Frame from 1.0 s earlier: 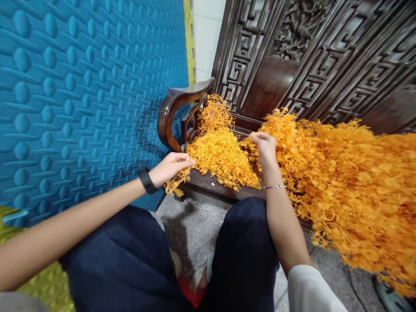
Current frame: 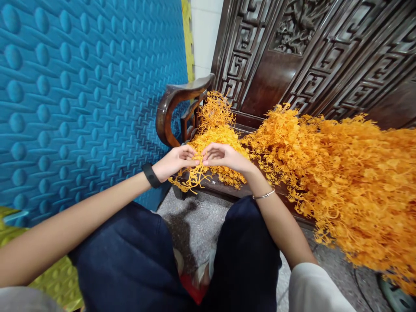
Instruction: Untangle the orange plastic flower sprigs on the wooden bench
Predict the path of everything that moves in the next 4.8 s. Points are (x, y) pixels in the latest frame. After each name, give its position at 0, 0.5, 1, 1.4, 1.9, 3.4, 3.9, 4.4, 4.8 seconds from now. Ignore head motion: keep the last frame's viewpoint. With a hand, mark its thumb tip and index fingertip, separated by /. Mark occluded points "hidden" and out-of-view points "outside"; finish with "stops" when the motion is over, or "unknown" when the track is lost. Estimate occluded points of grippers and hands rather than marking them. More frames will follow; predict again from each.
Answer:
orange plastic flower sprig: (193, 174) (192, 172) (188, 173) (189, 180) (192, 183) (196, 182) (187, 181) stops
left hand: (201, 164)/(197, 157) (201, 160)/(194, 157) (199, 151)/(199, 151) (200, 160)/(196, 159) (204, 161)/(197, 167) (199, 155)/(194, 164) (192, 144)/(194, 155) (194, 143)/(193, 155) (202, 156)/(193, 161)
right hand: (204, 165)/(203, 156) (197, 158)/(202, 155) (208, 151)/(208, 148) (209, 150)/(212, 148) (200, 154)/(203, 154) (217, 152)/(215, 149) (207, 163)/(205, 164) (195, 152)/(203, 154) (195, 160)/(200, 162)

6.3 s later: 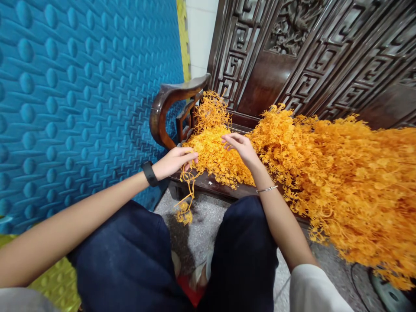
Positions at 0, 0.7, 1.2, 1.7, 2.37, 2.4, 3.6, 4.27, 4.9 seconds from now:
orange plastic flower sprig: (188, 185) (189, 180) (183, 183) (187, 185) (186, 183) (186, 183) (170, 149) (179, 147) (169, 151)
left hand: (200, 155)/(196, 164) (201, 156)/(198, 163) (199, 155)/(195, 162) (199, 156)/(195, 164) (197, 148)/(197, 157) (196, 148)/(197, 157) (174, 126)/(204, 158) (170, 126)/(202, 163) (179, 153)/(178, 160)
right hand: (224, 139)/(222, 140) (202, 158)/(208, 153) (203, 150)/(210, 141) (240, 136)/(245, 132) (216, 142)/(212, 146) (212, 147)/(208, 148) (238, 124)/(219, 125) (254, 121)/(236, 120) (217, 137)/(214, 131)

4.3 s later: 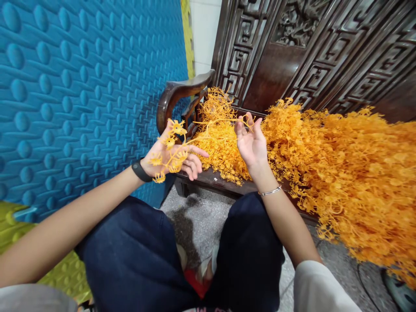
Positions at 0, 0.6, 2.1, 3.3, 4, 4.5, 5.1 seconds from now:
orange plastic flower sprig: (185, 143) (177, 145) (196, 174) (191, 176) (196, 174) (191, 174) (191, 177)
left hand: (177, 122)/(207, 158) (186, 147)/(185, 155) (189, 129)/(188, 136) (208, 148)/(205, 151) (211, 152)/(210, 155) (211, 151)/(202, 156) (212, 161)/(206, 163)
right hand: (260, 116)/(241, 115) (223, 133)/(219, 127) (220, 153)/(217, 156) (210, 137)/(211, 139) (238, 134)/(239, 133) (231, 131)/(231, 131) (207, 150)/(206, 149)

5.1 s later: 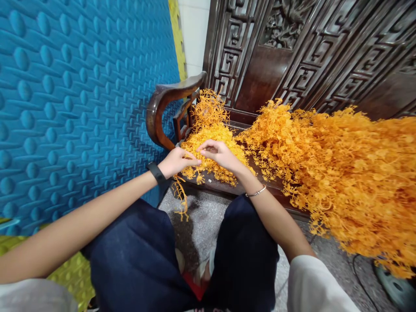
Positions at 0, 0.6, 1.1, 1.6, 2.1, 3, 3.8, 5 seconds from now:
left hand: (204, 163)/(198, 166) (204, 152)/(197, 161) (202, 162)/(199, 170) (199, 164)/(192, 163) (199, 160)/(188, 155) (201, 148)/(199, 154) (196, 156)/(195, 159) (198, 153)/(194, 158)
right hand: (199, 153)/(198, 152) (201, 142)/(206, 144) (232, 135)/(232, 134) (231, 136)/(231, 131) (196, 158)/(197, 154) (196, 139)/(202, 145) (230, 136)/(230, 133) (196, 148)/(200, 149)

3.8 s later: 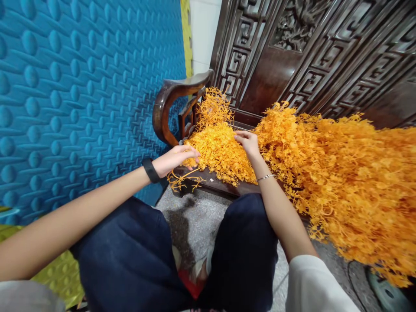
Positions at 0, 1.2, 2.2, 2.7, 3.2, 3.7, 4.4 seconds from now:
left hand: (201, 154)/(200, 157) (204, 151)/(199, 156) (201, 146)/(201, 150) (190, 146)/(189, 148) (196, 146)/(192, 144) (190, 133)/(195, 142) (204, 149)/(195, 160)
right hand: (234, 137)/(235, 133) (202, 146)/(206, 147) (242, 132)/(242, 134) (225, 134)/(226, 134) (192, 151)/(196, 149) (198, 148)/(206, 153) (200, 145)/(208, 152)

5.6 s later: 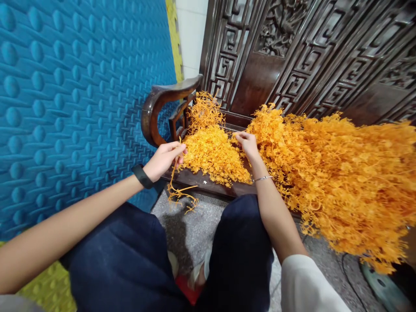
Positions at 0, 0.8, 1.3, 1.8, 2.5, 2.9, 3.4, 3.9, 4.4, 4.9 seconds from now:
orange plastic flower sprig: (178, 182) (188, 176) (167, 190) (182, 187) (194, 178) (176, 188) (173, 179) (175, 178) (179, 174) (172, 188)
left hand: (189, 144)/(186, 154) (192, 151)/(187, 153) (191, 149)/(187, 158) (199, 144)/(197, 152) (200, 139)/(197, 148) (196, 149)/(195, 157) (177, 144)/(178, 152) (177, 143)/(178, 151) (178, 141)/(178, 148) (190, 147)/(182, 152)
right hand: (237, 135)/(236, 135) (193, 149)/(194, 149) (193, 145)/(197, 146) (203, 137)/(205, 139) (207, 128)/(209, 129) (234, 125)/(234, 126) (226, 140)/(228, 138) (228, 139)/(229, 137) (184, 158)/(184, 157) (184, 150)/(188, 153)

